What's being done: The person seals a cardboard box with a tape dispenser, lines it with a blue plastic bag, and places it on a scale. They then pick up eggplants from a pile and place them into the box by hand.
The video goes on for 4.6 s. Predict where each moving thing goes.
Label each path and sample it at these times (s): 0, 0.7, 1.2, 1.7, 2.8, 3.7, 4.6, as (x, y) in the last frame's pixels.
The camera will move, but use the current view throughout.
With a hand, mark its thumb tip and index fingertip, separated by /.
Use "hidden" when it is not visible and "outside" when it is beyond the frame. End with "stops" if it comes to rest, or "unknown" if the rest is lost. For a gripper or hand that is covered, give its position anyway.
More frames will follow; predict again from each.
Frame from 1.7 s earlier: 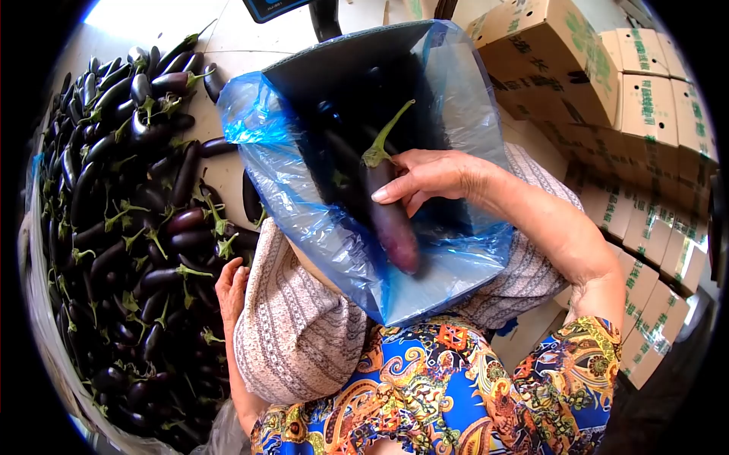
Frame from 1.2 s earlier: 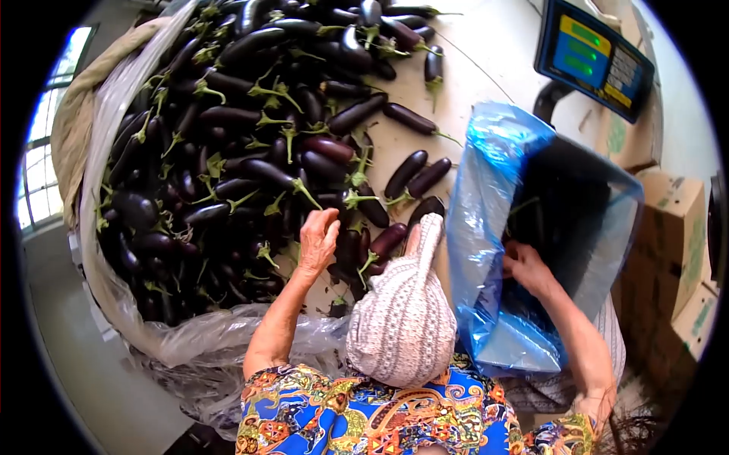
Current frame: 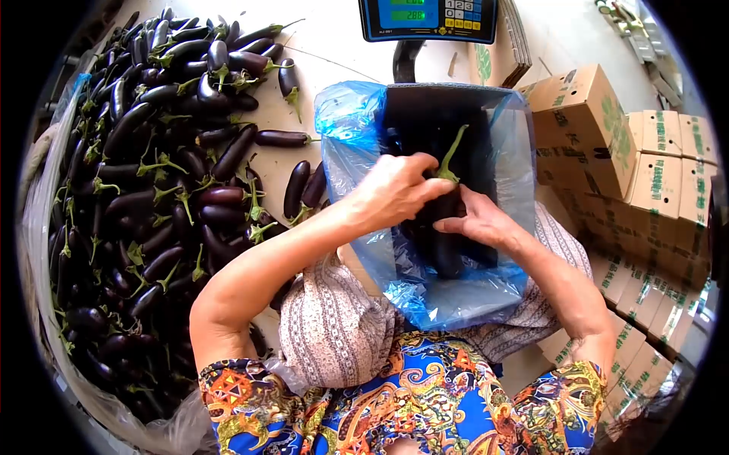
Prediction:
dark eggplant: (445, 225) (427, 210) hidden hidden hidden hidden hidden
dark eggplant: (216, 245) (216, 245) (213, 246) (414, 192) (437, 215) (445, 219) hidden
left hand: (439, 188)/(433, 167) (228, 272)/(229, 266) (256, 243)/(237, 221) (407, 170)/(383, 127) (417, 190)/(424, 168) (408, 198)/(406, 191) (261, 193)/(266, 185)
right hand: (437, 224)/(436, 195) (425, 242)/(433, 229) (433, 238)/(446, 224) (436, 226)/(444, 161) (452, 213)/(463, 190) (431, 166)/(440, 148) (412, 190)/(404, 160)

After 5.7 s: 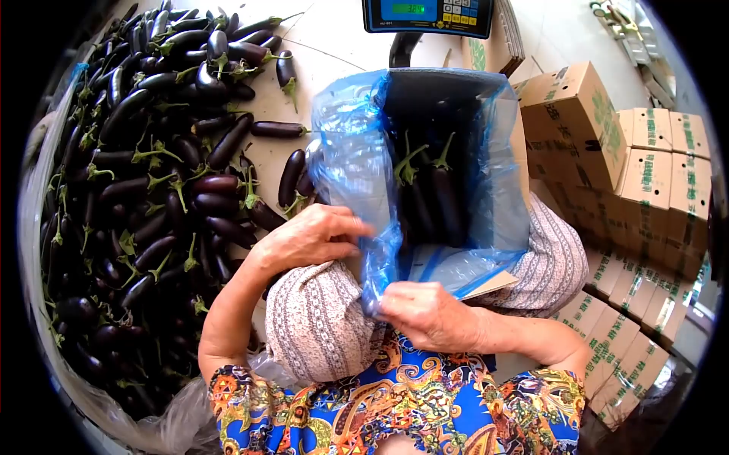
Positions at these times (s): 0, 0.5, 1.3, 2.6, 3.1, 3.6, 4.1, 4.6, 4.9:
blue plastic bag: (399, 199) (414, 211) (410, 192) (428, 192) stops
dark eggplant: (292, 177) (292, 177) (292, 177) (365, 53) (400, 155) (401, 162) (393, 157) (394, 149) (394, 149)
dark eggplant: (213, 124) (213, 124) (213, 124) (213, 124) (213, 124) (213, 124) (213, 124) (210, 124) (234, 114)
reddish-purple eggplant: (216, 184) (216, 184) (216, 184) (216, 184) (216, 184) (216, 184) (211, 179) (235, 178) (235, 178)
left hand: (352, 249)/(372, 225) (323, 234)/(323, 246) (323, 238)/(321, 243) (323, 78)/(322, 41) (272, 179)/(273, 169) (210, 156)/(202, 147) (227, 186)/(226, 168) (220, 126)/(223, 113) (236, 116)/(228, 102)
right hand: (395, 319)/(389, 311) (414, 375)/(398, 361) (400, 319)/(390, 306) (390, 155)/(395, 80) (398, 181)/(406, 161) (389, 167)/(397, 158) (393, 164)/(396, 144) (431, 190)/(424, 171) (432, 186)/(426, 169)

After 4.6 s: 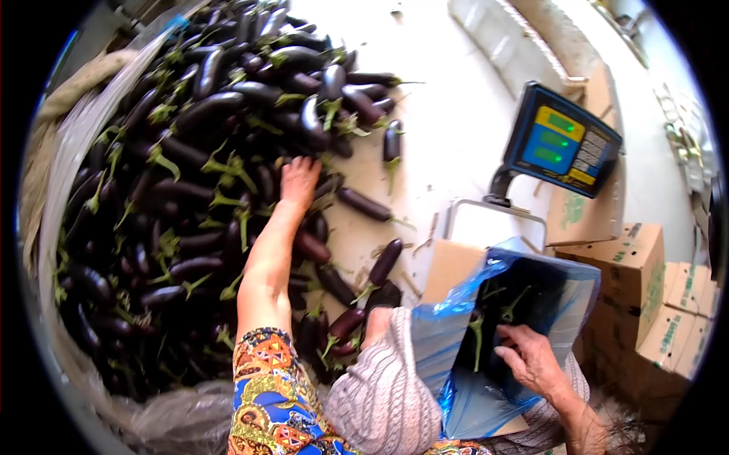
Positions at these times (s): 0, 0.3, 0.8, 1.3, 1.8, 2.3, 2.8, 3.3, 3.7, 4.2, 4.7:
dark eggplant: (298, 166) (330, 175) hidden hidden hidden hidden hidden hidden hidden hidden hidden
reddish-purple eggplant: (311, 247) (311, 247) (311, 247) (311, 247) (310, 287) (310, 320) (323, 348) stops
large dark eggplant: (196, 267) (196, 267) (196, 267) (196, 267) (196, 267) (196, 267) (196, 267) (232, 239) (580, 338) (502, 309) (503, 313)
left hand: (309, 177)/(317, 164) (334, 182)/(330, 163) (397, 41)/(394, 39) (299, 216)/(296, 191) (318, 260)/(329, 241) (316, 315)/(309, 293) (239, 257)/(221, 244) (220, 250)/(220, 225) (565, 340)/(555, 298) (374, 283)/(379, 272) (368, 311)/(370, 300)
right hand: (500, 350)/(502, 330) (503, 349)/(503, 328) (500, 362)/(501, 341) (486, 363)/(486, 342) (485, 360)/(484, 339) (482, 365)/(480, 343) (481, 361)/(480, 344) (499, 346)/(497, 330) (528, 382)/(570, 300) (487, 310)/(511, 292) (491, 332)/(518, 297)

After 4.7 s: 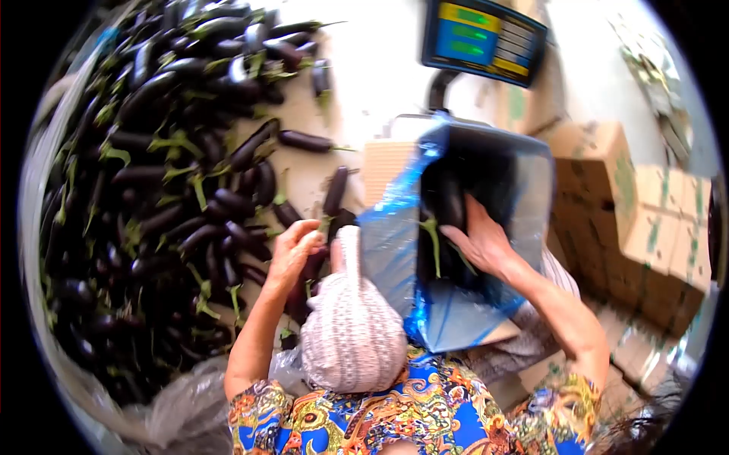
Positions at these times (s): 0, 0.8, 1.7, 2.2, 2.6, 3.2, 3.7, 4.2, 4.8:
large dark eggplant: (452, 205) (478, 208) hidden hidden (512, 200) (510, 206) (529, 197) (466, 199) (454, 198)
dark eggplant: (247, 240) (247, 240) (244, 230) (273, 234) (406, 170) (425, 178) hidden hidden hidden
left hand: (318, 234)/(321, 225) (308, 226)/(308, 218) (262, 239)/(238, 235) (287, 259)/(261, 239) (405, 217)/(370, 112) (443, 201)/(456, 180) (493, 203)/(523, 165) (445, 222)/(468, 171) (438, 225)/(457, 178)
right hand: (448, 230)/(469, 192) (495, 228)/(502, 193) (477, 205)/(482, 176) (478, 231)/(478, 203) (494, 240)/(507, 231) (489, 235)/(494, 239) (529, 221)/(515, 241) (470, 234)/(479, 201) (477, 213)/(477, 196)

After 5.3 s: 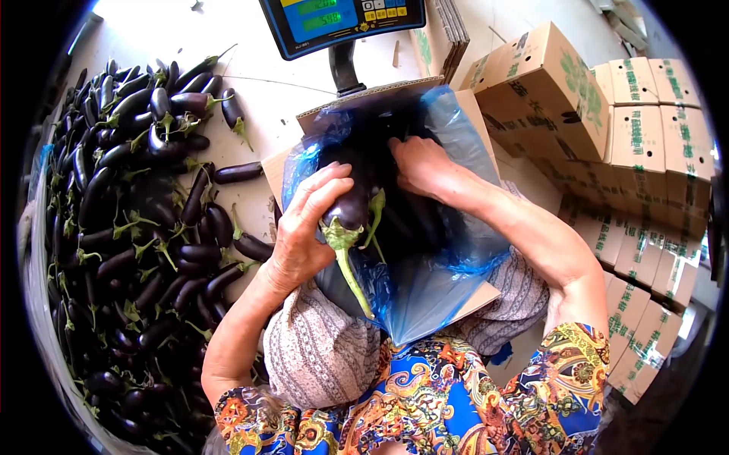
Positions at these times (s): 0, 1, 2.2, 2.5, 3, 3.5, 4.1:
large dark eggplant: (347, 196) (437, 206) hidden hidden hidden hidden hidden
dark eggplant: hidden hidden (340, 175) (350, 206) (369, 254) stops
left hand: (350, 222)/(350, 178) (392, 232)/(418, 212) (324, 235)/(343, 219) (296, 220)/(293, 202) (376, 203)/(354, 202) (367, 208)/(354, 185) (237, 267)/(226, 258)
right hand: (404, 168)/(402, 155) (418, 161)/(411, 172) (360, 191)/(365, 151) (392, 193)/(393, 172) (409, 222)/(419, 211) (385, 219)/(401, 208) (391, 221)/(411, 215)

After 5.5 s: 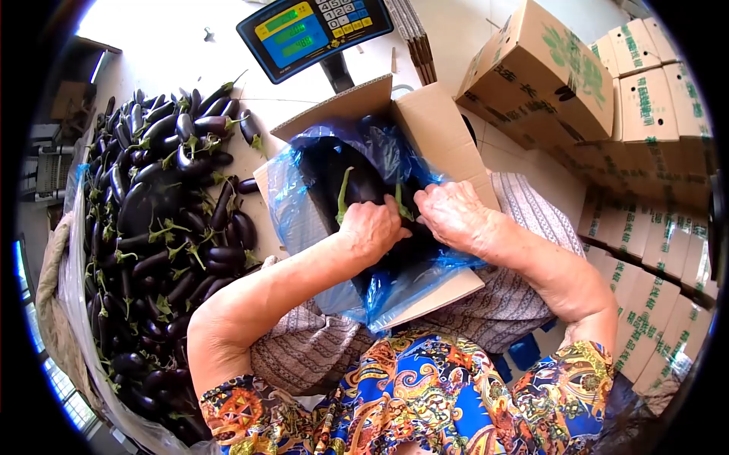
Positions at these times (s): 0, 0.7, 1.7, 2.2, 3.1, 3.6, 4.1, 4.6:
blue plastic bag: (364, 222) (353, 215) (368, 218) (373, 207) (373, 216) (373, 216) (364, 224) (333, 235)
left hand: (408, 234)/(384, 205) (407, 252)/(408, 218) (320, 146)/(323, 139) (308, 106)/(301, 104) (235, 181)/(229, 161) (268, 198)/(265, 188) (286, 181)/(288, 171) (259, 220)/(269, 214)
right hand: (422, 215)/(427, 203) (441, 151)/(442, 130) (419, 173)/(416, 168) (469, 123)/(477, 128) (472, 124)/(475, 109) (463, 138)/(474, 112) (467, 170)/(465, 159) (390, 178)/(389, 147)

